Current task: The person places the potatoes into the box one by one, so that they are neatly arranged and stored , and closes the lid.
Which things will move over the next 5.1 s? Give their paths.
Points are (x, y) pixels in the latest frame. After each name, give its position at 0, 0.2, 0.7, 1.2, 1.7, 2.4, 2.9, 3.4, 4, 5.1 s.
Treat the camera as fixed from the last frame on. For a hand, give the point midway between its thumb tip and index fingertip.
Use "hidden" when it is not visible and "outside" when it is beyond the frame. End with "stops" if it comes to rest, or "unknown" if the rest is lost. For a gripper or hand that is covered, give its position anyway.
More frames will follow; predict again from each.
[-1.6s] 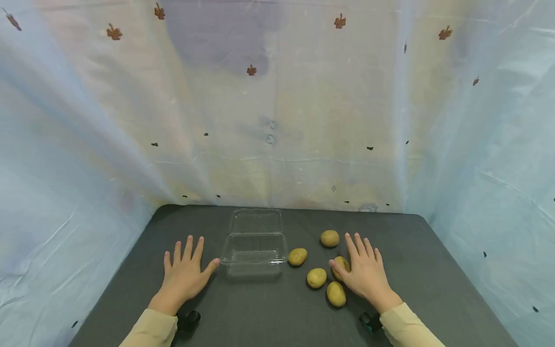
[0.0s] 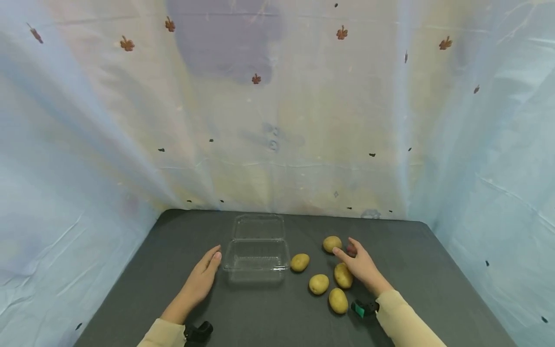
round brownish potato: (332, 245) (332, 245) (332, 245) (332, 246) (331, 246) (332, 245) (333, 239) (288, 248) (267, 269) (265, 267)
left hand: (215, 251) (223, 255) (229, 262) stops
right hand: (339, 245) (338, 243) (332, 242) (331, 244) (330, 244) (332, 244) (332, 237) (287, 247) (262, 270) (261, 267)

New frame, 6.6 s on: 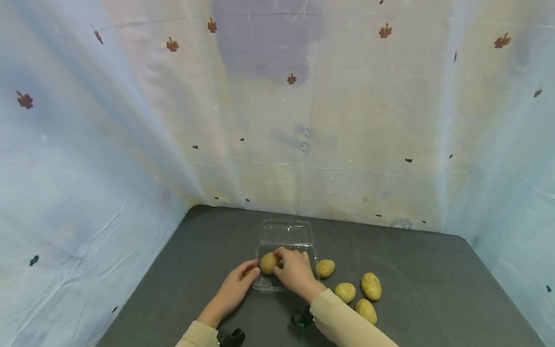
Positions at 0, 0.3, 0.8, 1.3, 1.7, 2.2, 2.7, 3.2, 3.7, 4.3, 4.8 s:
small round yellow potato: (345, 292) (345, 292) (345, 292) (345, 292) (345, 292) (345, 292) (345, 292) (345, 295) (346, 296) (341, 297) (336, 301)
right hand: (268, 263) (270, 263) (296, 256) (313, 260) (323, 261) (333, 272) (337, 283) (337, 291) (336, 293) (331, 296) (327, 301)

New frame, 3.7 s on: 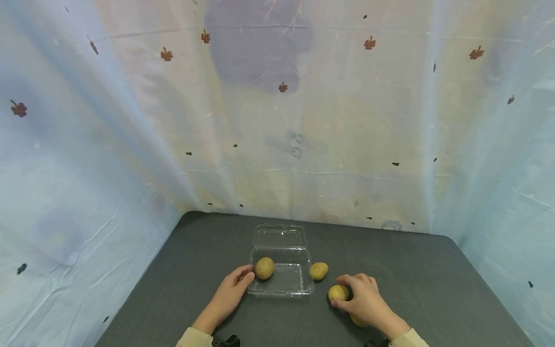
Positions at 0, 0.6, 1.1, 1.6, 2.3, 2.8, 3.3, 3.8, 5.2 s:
small round yellow potato: (338, 295) (334, 296) (329, 301) (319, 296) (322, 292) (322, 272) (297, 265) (280, 270) (280, 273)
right hand: (329, 294) (325, 297) (321, 302) (311, 296) (314, 291) (316, 273) (290, 266) (273, 270) (310, 268)

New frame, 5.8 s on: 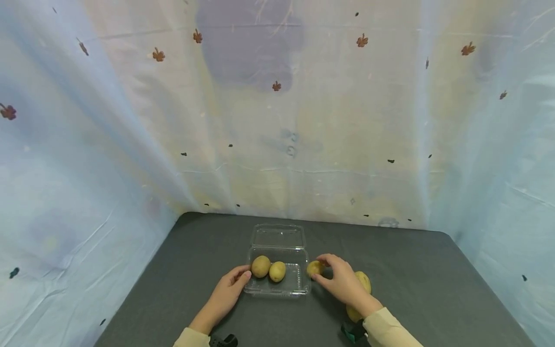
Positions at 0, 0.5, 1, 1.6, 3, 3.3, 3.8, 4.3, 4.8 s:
small oval yellow potato: (316, 269) (316, 269) (316, 269) (316, 268) (320, 268) (325, 259) (309, 255) (302, 259) (300, 262)
right hand: (311, 270) (310, 271) (311, 271) (310, 270) (313, 268) (317, 261) (301, 256) (294, 260) (291, 264)

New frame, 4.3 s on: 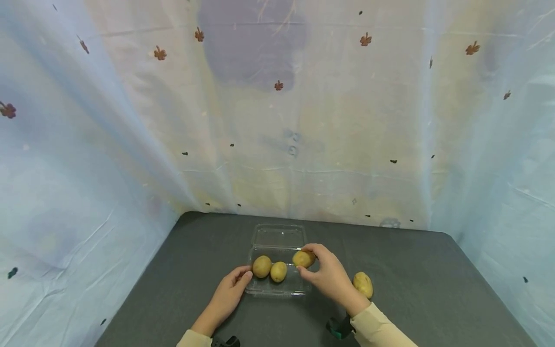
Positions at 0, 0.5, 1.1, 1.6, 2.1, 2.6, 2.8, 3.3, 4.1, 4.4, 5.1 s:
small oval yellow potato: (304, 259) (302, 263) (293, 263) (281, 270) (281, 272) (281, 271) (282, 271) (292, 275) (290, 281) stops
right hand: (295, 261) (293, 265) (284, 265) (273, 270) (274, 272) (274, 273) (275, 272) (281, 272) (323, 270) (328, 274) (342, 279)

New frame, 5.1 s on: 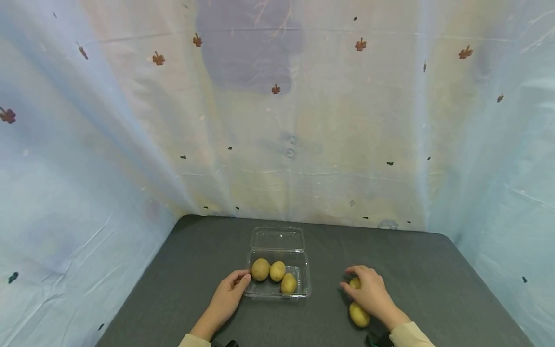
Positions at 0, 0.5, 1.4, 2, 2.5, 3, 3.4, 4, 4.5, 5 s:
long yellow potato: (356, 284) (360, 286) (355, 276) (340, 285) (340, 285) (337, 278) (321, 264) (296, 259) (293, 262) (293, 265)
right hand: (340, 281) (349, 285) (346, 273) (339, 276) (333, 283) (328, 278) (312, 265) (288, 260) (284, 262) (286, 266)

